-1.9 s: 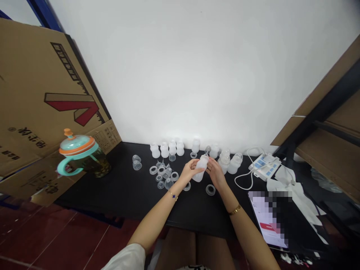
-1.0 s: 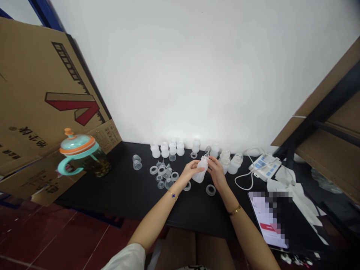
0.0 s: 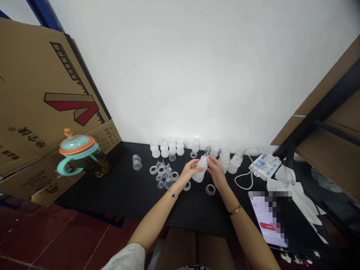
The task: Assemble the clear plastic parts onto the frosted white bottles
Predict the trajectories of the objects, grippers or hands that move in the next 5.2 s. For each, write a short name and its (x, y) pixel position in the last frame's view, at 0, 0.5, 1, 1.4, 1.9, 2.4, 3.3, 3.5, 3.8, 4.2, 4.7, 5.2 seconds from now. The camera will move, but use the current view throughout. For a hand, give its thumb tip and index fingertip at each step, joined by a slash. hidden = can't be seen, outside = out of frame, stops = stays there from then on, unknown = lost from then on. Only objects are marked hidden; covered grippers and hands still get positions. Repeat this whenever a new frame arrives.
right hand: (208, 159)/(207, 157) (207, 160)/(207, 157) (209, 158)/(208, 158) (208, 159)/(209, 159) (206, 160)/(206, 157) (205, 161)/(206, 159) (203, 163)/(203, 158) stops

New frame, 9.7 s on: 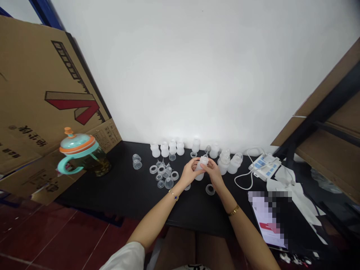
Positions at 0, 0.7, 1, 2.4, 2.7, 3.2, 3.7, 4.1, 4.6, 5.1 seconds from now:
right hand: (201, 164)/(203, 158) (201, 164)/(205, 160) (201, 164)/(206, 161) (201, 164)/(206, 161) (201, 163)/(203, 158) (201, 164)/(204, 160) (202, 163)/(203, 158) (201, 164)/(203, 159) (202, 164)/(204, 160) (208, 158)/(204, 158)

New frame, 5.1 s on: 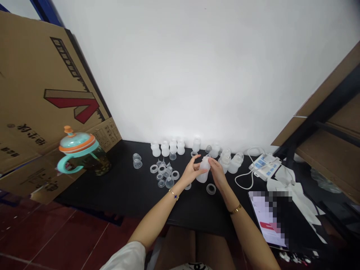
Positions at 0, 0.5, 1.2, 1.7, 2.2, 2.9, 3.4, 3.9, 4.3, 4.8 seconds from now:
left hand: (208, 171)/(201, 156) (205, 167)/(203, 158) (202, 163)/(208, 162) (205, 167)/(203, 160) (207, 170)/(203, 160) (208, 173)/(205, 161) unknown

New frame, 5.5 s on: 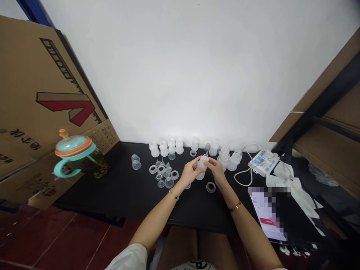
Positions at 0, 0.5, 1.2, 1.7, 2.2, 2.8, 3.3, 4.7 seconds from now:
frosted white bottle with nipple top: (201, 167) (200, 165) (201, 164) (201, 165) (202, 167) (204, 166) (204, 167) (178, 149)
left hand: (207, 170)/(203, 156) (205, 170)/(202, 156) (203, 169)/(201, 156) (204, 165)/(196, 153) (205, 166)/(201, 156) (207, 170)/(201, 158) (207, 171)/(202, 159) (180, 149)/(172, 142)
right hand: (203, 161)/(202, 157) (203, 161)/(202, 156) (203, 161)/(203, 157) (209, 156)/(203, 155) (207, 156)/(201, 156) (207, 158)/(202, 156) (207, 159)/(203, 155) (181, 185)/(175, 178)

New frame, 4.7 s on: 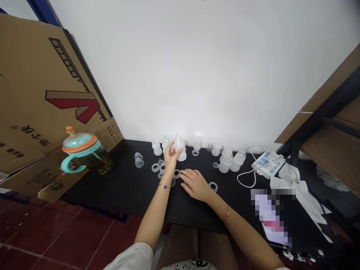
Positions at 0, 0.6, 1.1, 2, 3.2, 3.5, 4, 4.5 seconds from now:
frosted white bottle with nipple top: (180, 149) (181, 150) (190, 155) (193, 160) (196, 162) stops
clear plastic dome cap: (172, 182) (175, 181) (195, 173) (207, 161) stops
left hand: (182, 148)/(175, 141) (183, 148)/(176, 142) (191, 153)/(185, 146) (192, 155)/(192, 156) (196, 156)/(197, 158) stops
right hand: (183, 184)/(177, 176) (177, 189)/(172, 181) (195, 173)/(192, 169) (209, 158)/(209, 157) (208, 158)/(207, 159) stops

